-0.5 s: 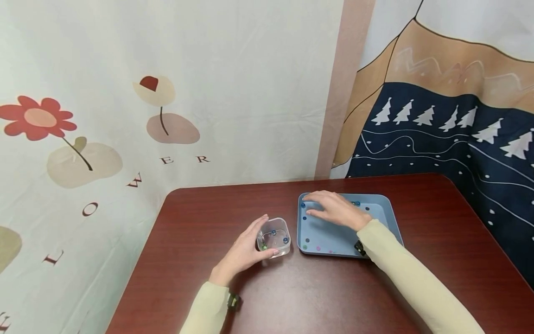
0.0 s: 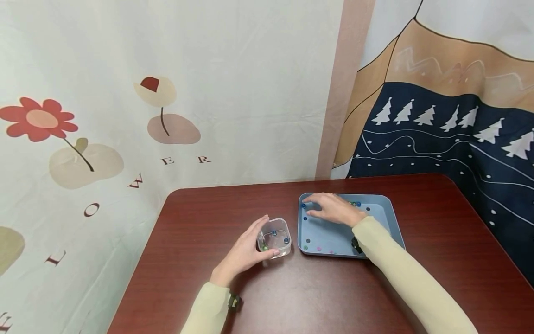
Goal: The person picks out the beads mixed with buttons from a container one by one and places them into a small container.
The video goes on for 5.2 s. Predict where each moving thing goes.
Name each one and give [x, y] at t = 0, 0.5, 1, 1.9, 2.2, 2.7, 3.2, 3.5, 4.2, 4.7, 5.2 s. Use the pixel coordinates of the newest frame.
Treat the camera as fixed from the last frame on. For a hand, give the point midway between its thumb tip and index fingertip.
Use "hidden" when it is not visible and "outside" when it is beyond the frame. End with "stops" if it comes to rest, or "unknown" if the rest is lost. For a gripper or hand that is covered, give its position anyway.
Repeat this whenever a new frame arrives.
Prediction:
blue glass bead: [304, 206] [304, 206] [304, 209] [306, 213] [306, 213] [306, 203] [300, 209] [296, 217] [285, 228] [280, 231] [270, 244]
right hand: [298, 209] [297, 211] [297, 212] [299, 215] [299, 213] [298, 206] [293, 212] [287, 219] [278, 231] stops

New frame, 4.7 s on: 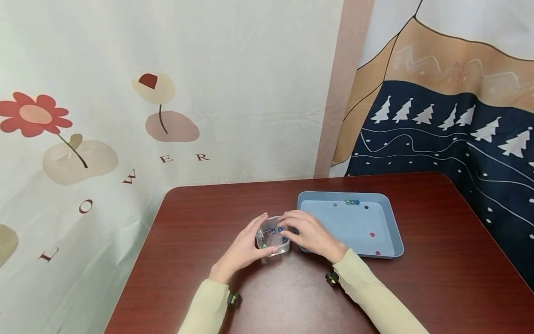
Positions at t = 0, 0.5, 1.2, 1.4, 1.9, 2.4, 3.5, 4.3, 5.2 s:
blue glass bead: [279, 229] [269, 242] stops
right hand: [273, 231] [273, 229] [302, 219] [313, 215] [336, 210] [348, 208] [347, 207] [349, 209] [349, 214]

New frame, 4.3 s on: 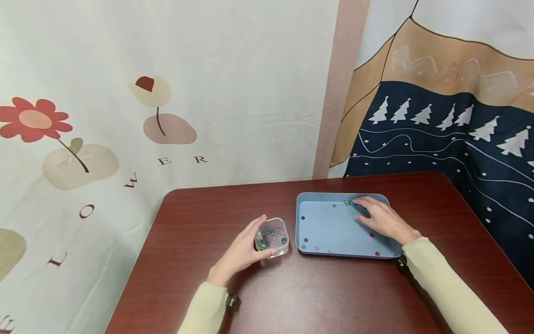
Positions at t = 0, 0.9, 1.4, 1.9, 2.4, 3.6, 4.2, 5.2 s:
blue glass bead: [355, 204] [354, 210] [353, 214] [355, 218] [356, 216] [316, 227] [288, 229] [277, 231]
right hand: [348, 210] [348, 215] [349, 218] [348, 220] [349, 217] [308, 230] [279, 232] [269, 232]

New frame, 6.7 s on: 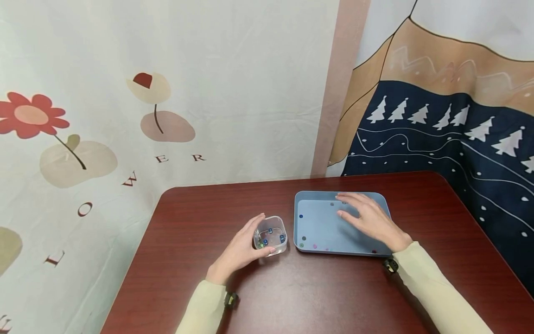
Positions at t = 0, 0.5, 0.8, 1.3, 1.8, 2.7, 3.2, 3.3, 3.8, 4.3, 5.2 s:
green glass bead: [349, 202] [349, 202] [349, 202] [349, 202] [348, 202] [347, 209] [349, 214] [350, 215] [350, 212] [345, 210] [312, 216]
right hand: [330, 206] [339, 206] [340, 207] [340, 209] [341, 208] [342, 213] [343, 217] [342, 217] [344, 214] [339, 212] [305, 218]

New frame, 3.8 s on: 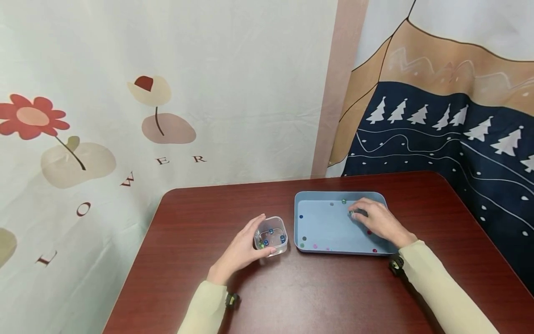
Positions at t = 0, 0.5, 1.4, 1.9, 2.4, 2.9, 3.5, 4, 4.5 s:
green glass bead: [350, 212] [345, 210] [313, 216] [295, 220] [279, 226] [275, 229] [281, 233] stops
right hand: [345, 214] [339, 212] [306, 218] [287, 223] [272, 228] [269, 229] [284, 219] [313, 204] [331, 195]

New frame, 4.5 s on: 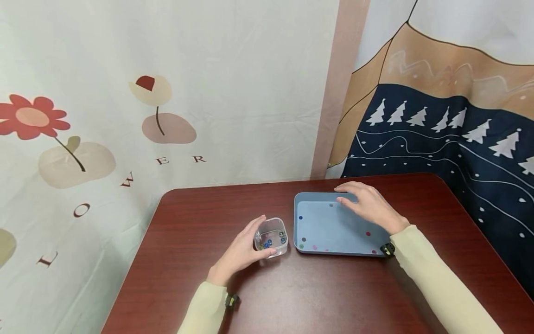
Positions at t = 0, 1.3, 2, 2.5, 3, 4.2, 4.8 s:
green glass bead: [343, 202] [343, 202] [342, 205] [341, 208] [341, 211] [339, 201] [321, 207]
right hand: [331, 196] [335, 205] [335, 207] [334, 211] [334, 213] [333, 203] [314, 209]

